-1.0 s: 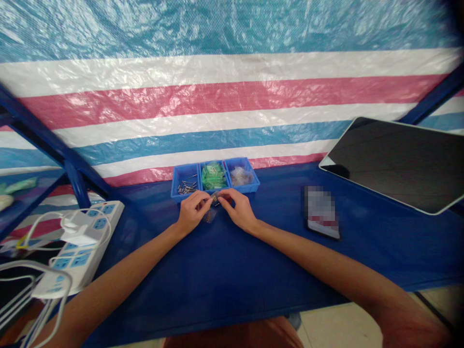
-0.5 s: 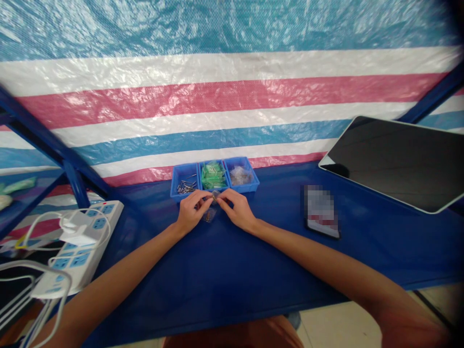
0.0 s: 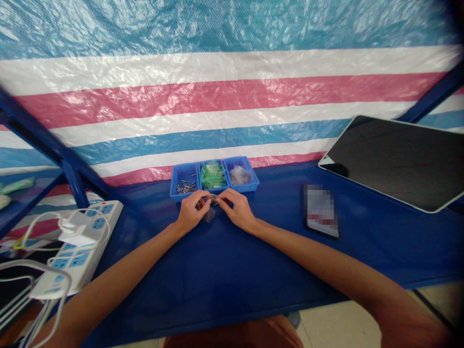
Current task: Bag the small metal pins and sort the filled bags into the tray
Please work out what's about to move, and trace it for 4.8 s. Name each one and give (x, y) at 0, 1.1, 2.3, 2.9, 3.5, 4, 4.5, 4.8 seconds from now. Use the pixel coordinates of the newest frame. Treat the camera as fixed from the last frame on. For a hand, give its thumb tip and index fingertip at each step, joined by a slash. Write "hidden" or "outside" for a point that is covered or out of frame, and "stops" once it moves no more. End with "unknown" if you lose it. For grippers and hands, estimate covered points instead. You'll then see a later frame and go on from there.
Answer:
small clear plastic bag: (214, 199) (214, 197) (212, 198) (211, 197) (215, 199) (214, 200) (214, 199) (226, 178)
left hand: (211, 201)/(211, 199) (207, 202)/(213, 197) (207, 198)/(204, 193) (207, 198)/(204, 195) (212, 202)/(212, 199) (208, 201)/(209, 198) (209, 201)/(210, 196) (204, 197)/(205, 192)
right hand: (219, 200)/(217, 204) (220, 199)/(219, 203) (222, 200)/(218, 193) (220, 202)/(215, 201) (222, 198)/(220, 199) (223, 200)/(215, 197) (220, 201)/(218, 201) (228, 185)/(228, 187)

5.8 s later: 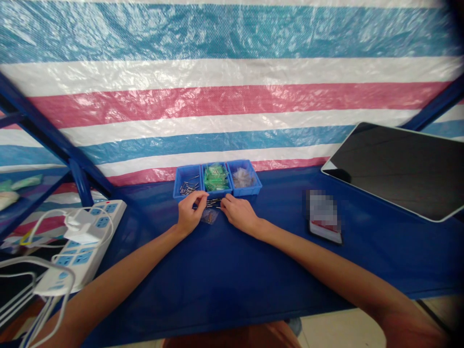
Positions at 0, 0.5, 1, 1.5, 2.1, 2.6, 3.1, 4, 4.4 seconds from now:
left hand: (206, 199)/(208, 197) (210, 200)/(214, 193) (215, 203)/(216, 200) (211, 198)/(211, 199) (214, 202)/(214, 201) (213, 202)/(214, 198) stops
right hand: (222, 207)/(222, 208) (222, 200)/(220, 206) (223, 199)/(223, 207) (224, 198)/(222, 200) (225, 198)/(223, 200) (224, 199)/(222, 202) (222, 201)/(221, 203) (228, 197)/(221, 194) (227, 198)/(221, 195)

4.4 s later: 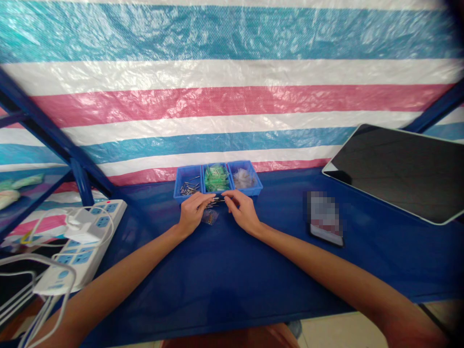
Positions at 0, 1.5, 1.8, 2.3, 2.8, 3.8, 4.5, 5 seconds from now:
small metal pin: (219, 198) (216, 199) (216, 201) (218, 201) (215, 204) (217, 201) (193, 186) hidden
left hand: (211, 201)/(215, 196) (209, 201)/(213, 196) (208, 199)/(213, 193) (209, 201)/(211, 194) (212, 202)/(213, 193) (211, 201)/(213, 204) (196, 190)/(194, 183) (197, 193)/(200, 192)
right hand: (227, 199)/(222, 196) (223, 201)/(220, 204) (226, 200)/(221, 203) (227, 199)/(222, 203) (221, 207)/(217, 207) (224, 202)/(222, 205) (214, 218)/(212, 212) (214, 218)/(216, 219)

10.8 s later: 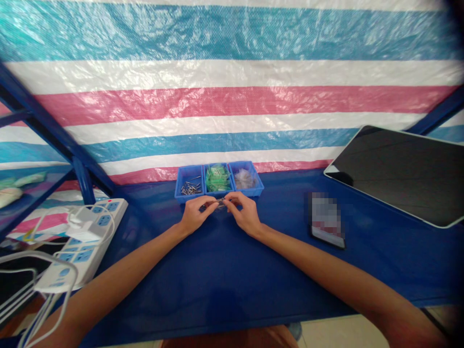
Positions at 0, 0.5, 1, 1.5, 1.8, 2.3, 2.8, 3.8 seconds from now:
small clear plastic bag: (220, 203) (216, 202) (218, 203) (242, 178) hidden hidden hidden hidden
left hand: (217, 206)/(218, 203) (211, 203)/(214, 200) (214, 204)/(215, 201) (204, 198)/(206, 193) (202, 197)/(204, 192) (203, 197)/(206, 196) (214, 200)/(214, 202) (213, 202)/(214, 206)
right hand: (226, 202)/(225, 201) (225, 205)/(219, 202) (223, 206)/(222, 206) (248, 176)/(244, 176) (222, 205)/(222, 201) (228, 204)/(228, 205) (225, 201)/(223, 202) (224, 201)/(221, 204)

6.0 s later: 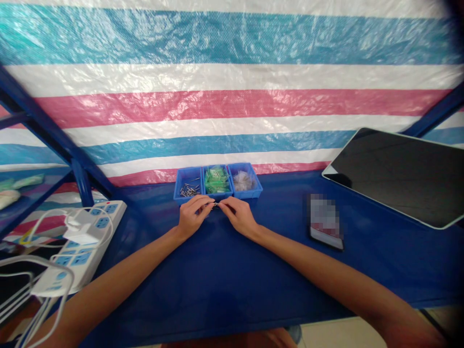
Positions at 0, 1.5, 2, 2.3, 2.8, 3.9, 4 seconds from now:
small metal pin: (217, 204) (215, 204) (193, 183) hidden hidden hidden hidden
left hand: (211, 206)/(214, 203) (211, 204)/(212, 200) (193, 188)/(191, 184) (196, 192)/(197, 189) (199, 197)/(204, 202) (212, 201)/(212, 203) (211, 200)/(211, 202)

